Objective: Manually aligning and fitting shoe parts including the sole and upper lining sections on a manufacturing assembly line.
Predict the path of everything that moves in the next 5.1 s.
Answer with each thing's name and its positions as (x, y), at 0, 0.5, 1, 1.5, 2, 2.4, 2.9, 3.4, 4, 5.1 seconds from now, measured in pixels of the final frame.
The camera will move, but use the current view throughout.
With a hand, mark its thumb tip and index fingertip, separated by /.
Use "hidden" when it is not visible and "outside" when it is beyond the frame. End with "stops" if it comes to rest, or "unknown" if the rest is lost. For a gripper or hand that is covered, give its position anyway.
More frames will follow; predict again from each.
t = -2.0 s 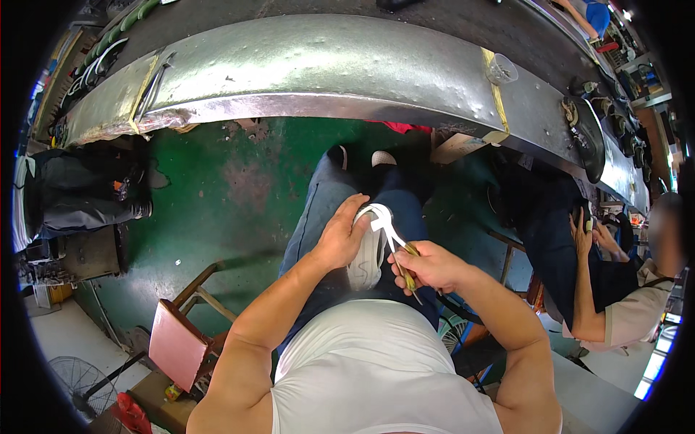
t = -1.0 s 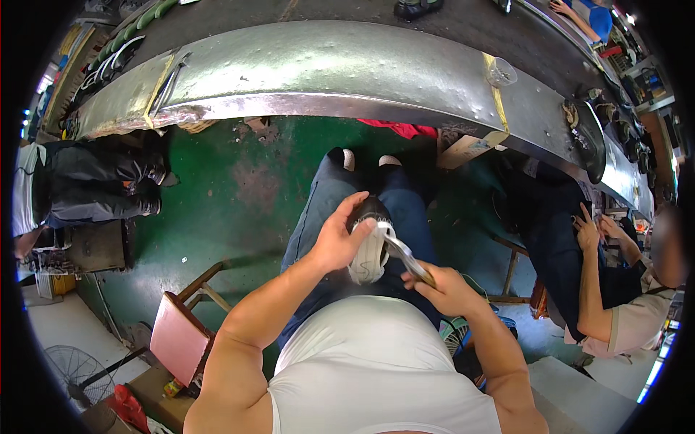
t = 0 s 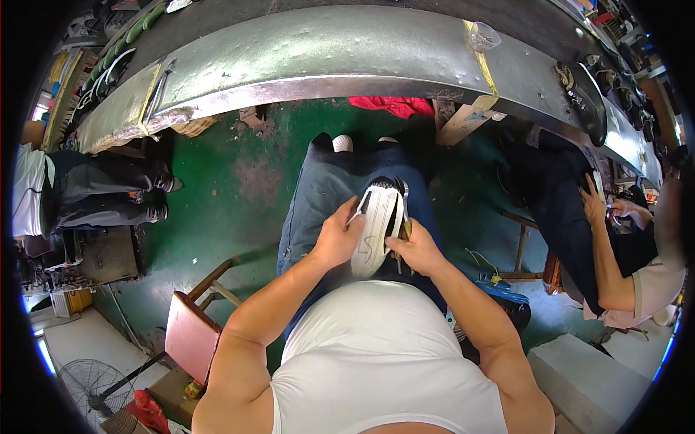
metal lasting pliers: (406, 220) (418, 248) (395, 244) (408, 226) (402, 207) (394, 237) (438, 237) (416, 243) (426, 241) (427, 240)
black and green shoe with white insole: (376, 228) (383, 227) (382, 222) (389, 216) (385, 220) (385, 224) (373, 202) (387, 227) (392, 224) (399, 221)
left hand: (361, 221)/(358, 196) (368, 260)/(363, 219) (352, 212)/(364, 213) (374, 225)/(372, 200) (376, 241)/(376, 211) (374, 249)/(363, 221) (381, 194)/(368, 166) (372, 223)/(368, 213) (377, 237)/(371, 237) (394, 248)/(383, 201)
right hand: (388, 238)/(392, 229) (424, 263)/(427, 251) (401, 259)/(407, 251) (416, 243)/(421, 237) (405, 221)/(419, 223) (397, 253)/(408, 255) (436, 248)/(431, 250) (418, 263)/(421, 257) (440, 258)/(438, 241) (438, 247)/(433, 236)

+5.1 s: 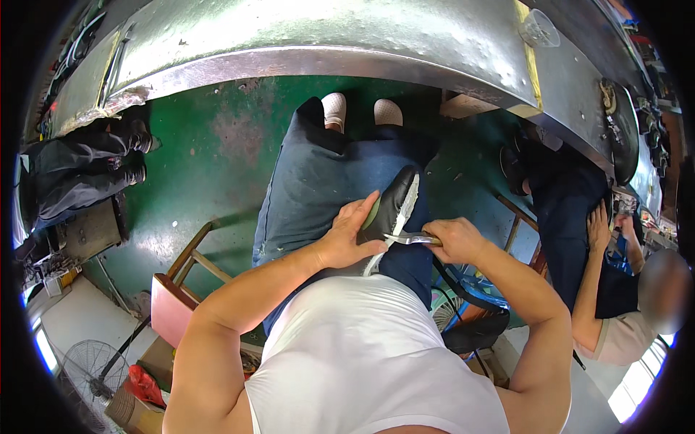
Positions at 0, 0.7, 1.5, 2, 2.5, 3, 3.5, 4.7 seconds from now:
metal lasting pliers: (418, 239) (397, 228) (415, 239) (404, 197) (395, 238) (384, 258) (564, 155) (584, 127)
black and green shoe with white insole: (390, 217) (381, 210) (377, 211) (379, 213) (380, 218) (380, 215) (362, 198) outside
left hand: (381, 248)/(374, 191) (372, 224)/(357, 183) (368, 222)/(379, 189) (373, 227)/(375, 190) (369, 251)/(354, 200) (368, 261)/(355, 203) (370, 177)/(371, 159) outside
right hand: (429, 248)/(425, 235) (394, 252)/(395, 246) (415, 253)/(406, 254) (408, 209)/(417, 218) (400, 252)/(413, 250) (392, 268)/(403, 265) (558, 166)/(562, 156) (579, 132)/(592, 131)

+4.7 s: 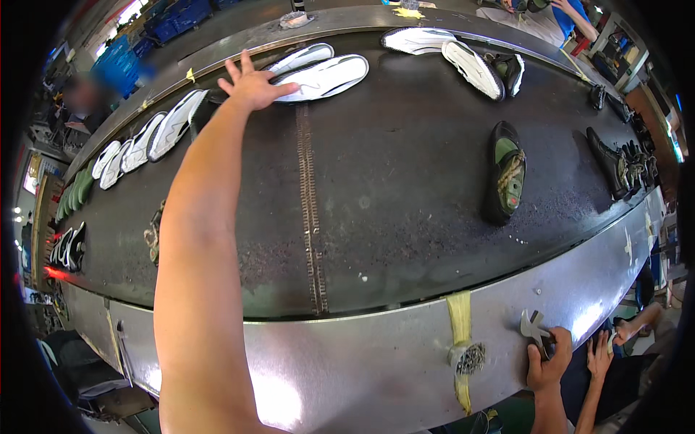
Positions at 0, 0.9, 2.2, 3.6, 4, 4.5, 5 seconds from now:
metal lasting pliers: (540, 335) (526, 312) outside outside outside outside outside
black and green shoe with white insole: (320, 79) outside outside outside outside outside outside
black and green shoe with white insole: (296, 61) (173, 349) (171, 313) stops
left hand: (299, 91)/(267, 77) (213, 412)/(186, 386) outside outside/(334, 432) outside outside outside
right hand: (532, 347)/(551, 333) (523, 326)/(542, 310) outside outside outside outside outside

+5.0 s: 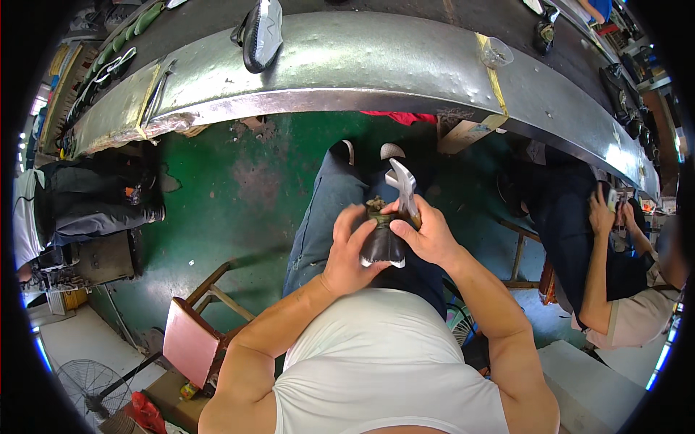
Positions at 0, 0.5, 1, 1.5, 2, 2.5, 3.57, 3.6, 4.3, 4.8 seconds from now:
metal lasting pliers: (407, 197) (417, 223) (433, 258) (402, 260) (418, 240) (432, 219) (444, 255) (440, 256) (409, 244) (408, 237)
black and green shoe with white insole: (381, 235) (382, 231) (394, 239) (392, 232) (399, 228) (402, 228) (386, 232) (385, 237) (391, 232) (389, 228)
left hand: (386, 258)/(371, 217) (367, 223)/(369, 218) (369, 271)/(371, 230) (362, 229)/(366, 224) (380, 242)/(377, 216) (386, 253)/(403, 230) (403, 209)/(389, 191) (403, 212)/(390, 199) (373, 230)/(379, 218) (381, 230)/(370, 204)
right hand: (392, 222)/(396, 207) (396, 235)/(400, 230) (433, 277)/(436, 269) (410, 273)/(417, 265) (425, 252)/(429, 243) (424, 244)/(430, 240) (440, 275)/(435, 271) (439, 278)/(433, 273) (420, 262)/(430, 255) (414, 254)/(416, 244)

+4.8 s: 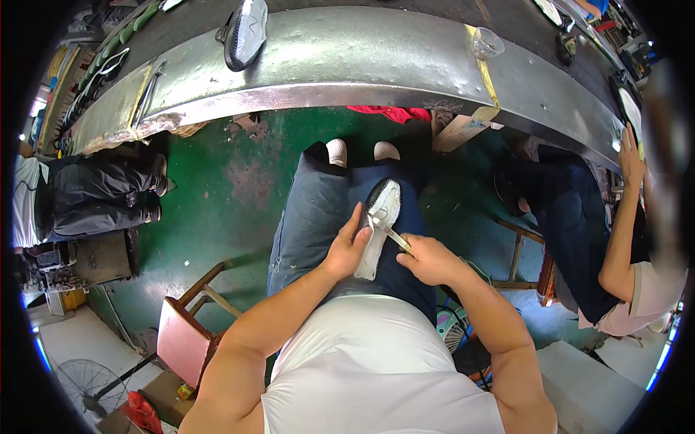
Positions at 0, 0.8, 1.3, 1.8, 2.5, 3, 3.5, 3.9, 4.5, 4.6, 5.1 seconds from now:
metal lasting pliers: (395, 238) (413, 221) (390, 231) (397, 238) (407, 240) (409, 236) (411, 235) (411, 251) (384, 233) (382, 230) (384, 223)
black and green shoe with white insole: (377, 228) (381, 227) (381, 228) (376, 230) outside outside stops
black and green shoe with white insole: (245, 34) (245, 34) (245, 34) (245, 34) (245, 34) (239, 34) (305, 166) (361, 237) (356, 237) stops
left hand: (368, 231)/(357, 204) (371, 236)/(382, 211) (374, 244)/(354, 213) (361, 253)/(353, 220) outside (252, 0)/(234, 9) (276, 121)/(292, 103) (364, 220)/(362, 185) (353, 204)/(353, 185) (354, 203)/(355, 184) (347, 192)/(351, 174)
right hand: (402, 255)/(404, 244) (407, 236)/(407, 247) (392, 245)/(406, 247) (403, 246)/(405, 254) (412, 239)/(404, 254) (417, 230)/(405, 247) (409, 240)/(405, 250) (404, 273)/(399, 262) (379, 251)/(378, 252) (381, 248)/(376, 252) (384, 242)/(388, 236)

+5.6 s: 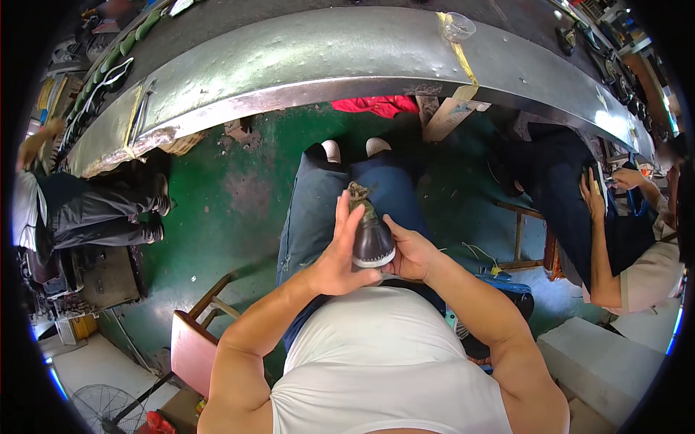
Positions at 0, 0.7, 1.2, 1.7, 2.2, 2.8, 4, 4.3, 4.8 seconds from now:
metal lasting pliers: (400, 228) (428, 253) (428, 253) (428, 253) (416, 266) (429, 234) (388, 222) (407, 221) (391, 206)
black and green shoe with white insole: (370, 231) (372, 248) (375, 242) (366, 206) (361, 202) (374, 222) (373, 215) (373, 214) (373, 222)
left hand: (377, 270)/(358, 201) (347, 221)/(375, 224) (353, 207)/(376, 212) (367, 230)/(354, 181) (348, 197)/(337, 179) (355, 244)/(364, 213) (349, 218)/(347, 204) (366, 230)/(368, 203) (358, 240)/(345, 221)
right hand: (388, 213)/(365, 235) (389, 236)/(376, 252) (381, 274)/(376, 220) (380, 222)/(367, 176) (425, 282)/(423, 261) (429, 262)/(420, 248) (399, 236)/(403, 225) (414, 237)/(420, 233) (395, 225)/(404, 230)

